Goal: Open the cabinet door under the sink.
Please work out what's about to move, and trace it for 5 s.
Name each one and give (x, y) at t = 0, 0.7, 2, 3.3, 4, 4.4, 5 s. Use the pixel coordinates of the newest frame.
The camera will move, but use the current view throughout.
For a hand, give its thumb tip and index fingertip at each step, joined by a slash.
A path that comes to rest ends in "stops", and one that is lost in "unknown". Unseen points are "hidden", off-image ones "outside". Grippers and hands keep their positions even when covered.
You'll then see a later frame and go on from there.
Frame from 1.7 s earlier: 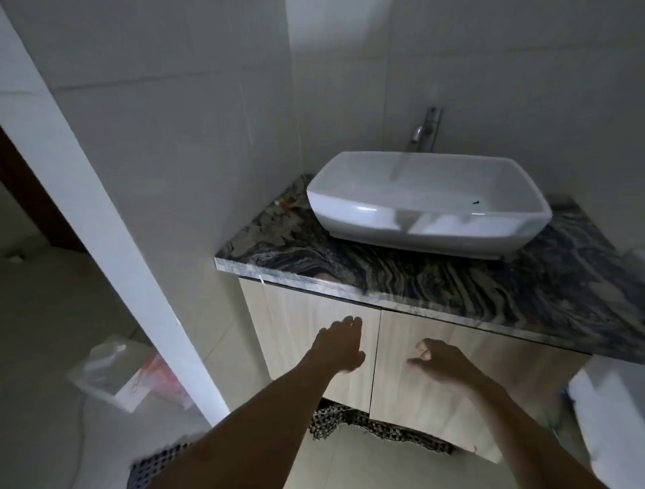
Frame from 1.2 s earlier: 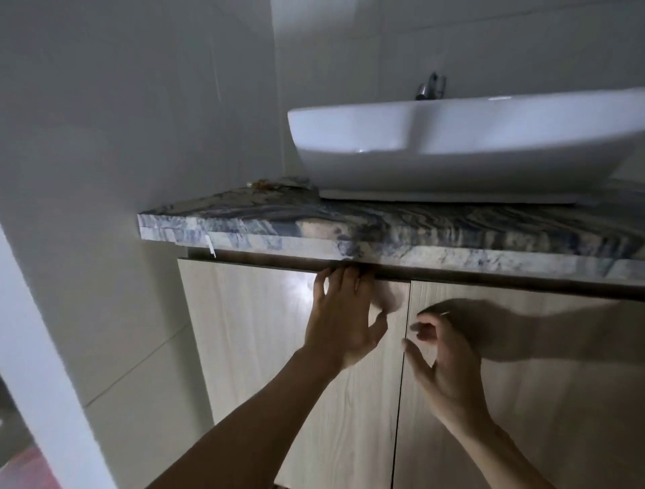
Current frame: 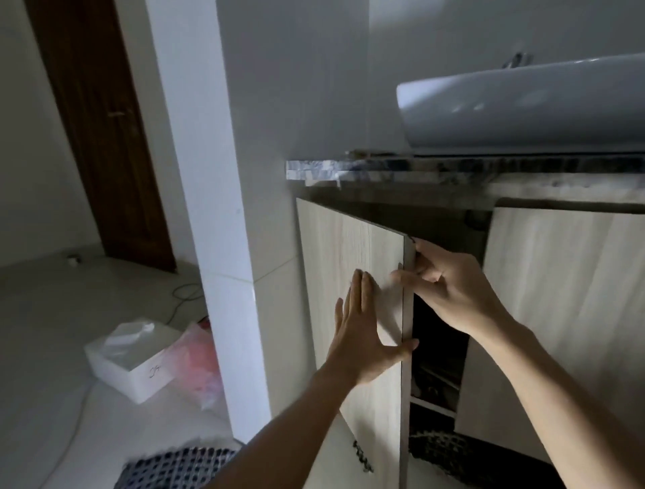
wooden cabinet door: (353, 333) (269, 351) (278, 289) stops
wooden cabinet door: (564, 328) (564, 328) (564, 328) (622, 397) outside outside outside
left hand: (419, 339)/(365, 269) (213, 347)/(203, 334) (499, 280)/(490, 260) (556, 341)/(557, 341) outside outside outside/(601, 454)
right hand: (392, 277)/(391, 250) (162, 282)/(192, 230) (512, 260)/(533, 224) (551, 262)/(602, 232) outside outside outside

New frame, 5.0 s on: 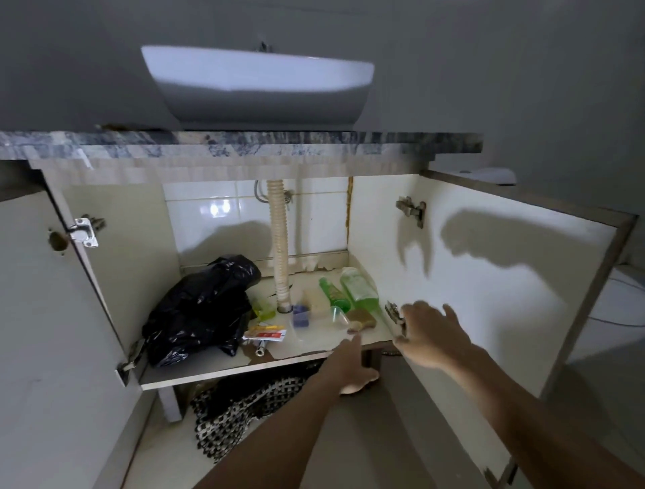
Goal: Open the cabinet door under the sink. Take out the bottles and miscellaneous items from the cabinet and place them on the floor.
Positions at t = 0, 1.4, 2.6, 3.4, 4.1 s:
large green pump bottle: (359, 289) (353, 279) (346, 281) (353, 414) (363, 421)
left hand: (378, 371)/(360, 333) (354, 280)/(354, 278) (347, 261)/(340, 279) (363, 409)/(342, 387) (371, 425)/(348, 399)
right hand: (397, 331)/(402, 316) (352, 294)/(360, 291) (354, 278)/(360, 286) (335, 383)/(345, 377) (363, 420)/(356, 402)

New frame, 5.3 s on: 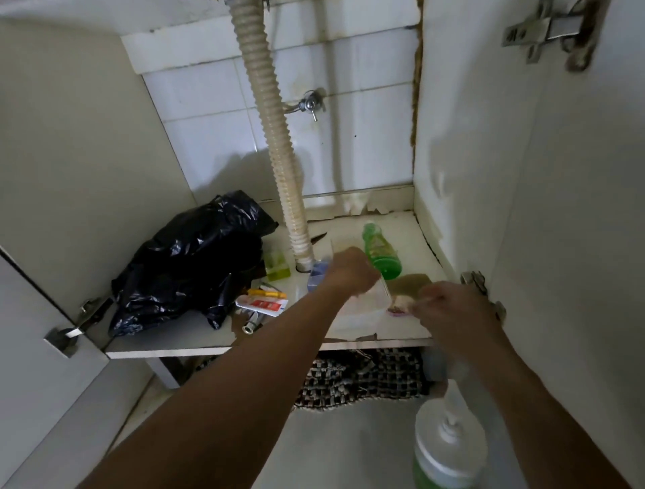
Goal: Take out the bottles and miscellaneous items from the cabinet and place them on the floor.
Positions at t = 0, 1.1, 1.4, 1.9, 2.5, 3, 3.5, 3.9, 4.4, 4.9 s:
green dish soap bottle with white cap: (381, 252) (389, 252) (401, 239) (389, 249) (385, 319) (370, 421) (367, 469) (370, 467) (370, 473) (373, 468)
pale yellow pump bottle: (345, 248) (358, 262) (360, 246) (304, 268) (301, 369) (298, 467) (310, 466) (312, 470) (320, 479) (326, 473)
left hand: (376, 272)/(368, 271) (369, 250)/(341, 241) (366, 225)/(338, 214) (308, 263)/(292, 245) (291, 372)/(295, 347) (303, 470)/(277, 425) (311, 475)/(282, 415) outside/(285, 440) outside/(293, 429) outside/(289, 427)
right hand: (407, 303)/(408, 297) (374, 247)/(398, 251) (399, 222)/(401, 233) (388, 241)/(375, 238) (348, 356)/(355, 320) (357, 449)/(356, 430) outside/(369, 462) outside/(375, 467) outside/(378, 454) outside

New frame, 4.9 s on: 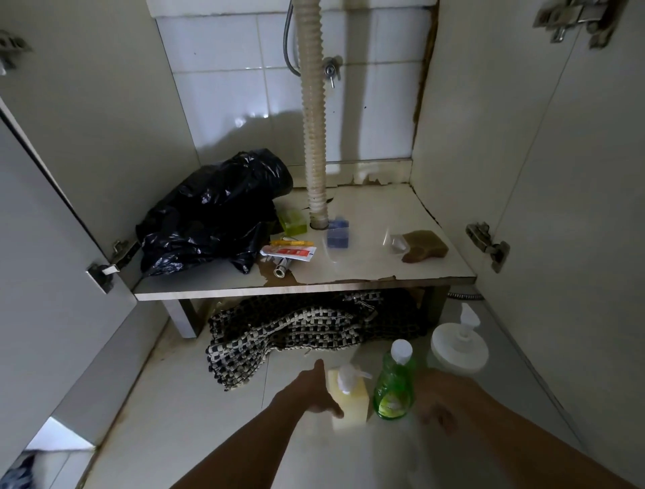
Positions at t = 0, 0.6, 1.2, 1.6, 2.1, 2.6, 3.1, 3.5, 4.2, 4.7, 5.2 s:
small yellow-green pump bottle: (293, 223) (293, 223) (288, 222) (284, 221) (290, 200) (290, 247) (267, 381) (269, 418) (277, 418) stops
small blue pump bottle: (338, 233) (338, 233) (340, 240) (344, 239) (365, 195) (356, 222) (312, 354) (304, 439) (314, 412) stops
left hand: (344, 411)/(319, 355) (289, 254)/(284, 257) (299, 219)/(289, 214) (307, 219)/(291, 214) (304, 202)/(283, 198) (301, 256)/(295, 245) (276, 391)/(267, 371) (284, 427)/(266, 411) (293, 443)/(271, 412) (283, 298)/(282, 301) (343, 256)/(347, 250)
right hand: (417, 415)/(422, 406) (350, 274)/(354, 278) (326, 231)/(337, 226) (325, 231)/(342, 225) (363, 187)/(372, 202) (350, 226)/(363, 221) (303, 379)/(311, 343) (296, 453)/(310, 426) (304, 426)/(325, 396) (360, 294)/(368, 300) (433, 248)/(431, 238)

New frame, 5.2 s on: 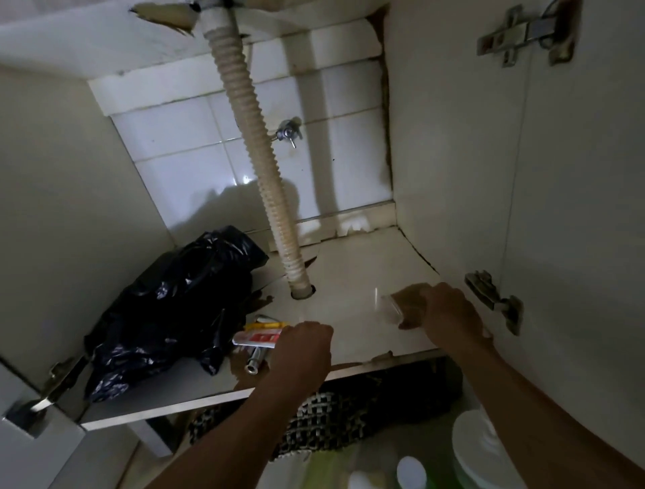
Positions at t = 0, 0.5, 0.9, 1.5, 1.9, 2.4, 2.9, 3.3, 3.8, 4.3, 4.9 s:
clear plastic container: (358, 318) (354, 319) (355, 324) (396, 486) outside outside outside stops
brown and pink sponge: (413, 305) (415, 306) (418, 312) (447, 344) outside outside outside stops
toothpaste tube and orange toothbrush: (258, 335) (258, 335) (258, 335) (258, 335) (258, 335) (258, 335) (258, 335) (258, 335) (254, 337) (264, 331) (286, 333)
chrome sprayer head: (255, 359) (255, 359) (255, 359) (255, 359) (255, 359) (255, 359) (255, 359) (255, 359) (257, 352) (260, 346) (266, 333)
left hand: (321, 339)/(327, 328) (315, 342)/(332, 335) (309, 338)/(323, 330) outside outside outside outside (227, 388)/(221, 392) (254, 360)/(250, 362) (259, 354)/(251, 351) (265, 350)/(258, 344)
right hand: (431, 308)/(426, 294) (427, 310)/(426, 304) (433, 319)/(434, 318) (452, 350)/(457, 351) outside outside outside (288, 338)/(298, 319) (264, 349)/(275, 323) (285, 344)/(292, 329) (320, 351)/(319, 351)

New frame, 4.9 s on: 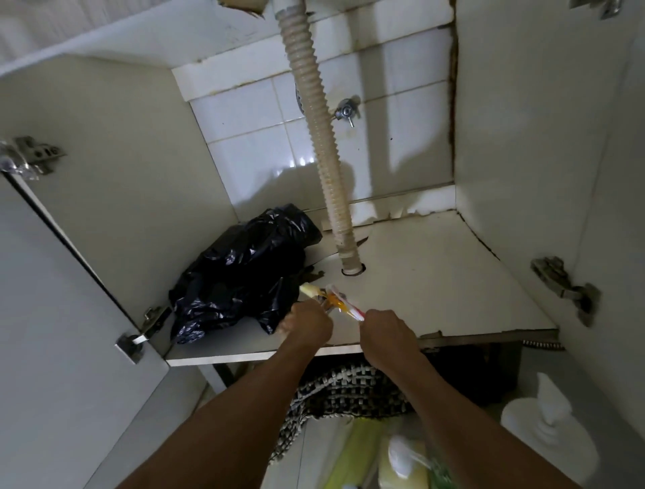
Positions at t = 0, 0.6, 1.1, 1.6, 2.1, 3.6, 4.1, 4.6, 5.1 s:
toothpaste tube and orange toothbrush: (338, 302) (297, 299) outside outside outside hidden hidden hidden hidden
chrome sprayer head: (319, 302) (248, 342) outside outside outside hidden hidden hidden outside
black plastic bag: (242, 272) (242, 272) (242, 272) (242, 272) (242, 272) (245, 272) (252, 267) (222, 323) (176, 486)
left hand: (317, 317)/(310, 312) (245, 357)/(249, 373) outside outside outside (233, 272)/(213, 261) (203, 284)/(208, 271) (156, 357)/(169, 314) outside
right hand: (369, 323)/(367, 323) (315, 310)/(310, 327) outside outside outside (261, 298)/(277, 273) (270, 277)/(265, 259) (243, 356)/(224, 326) outside

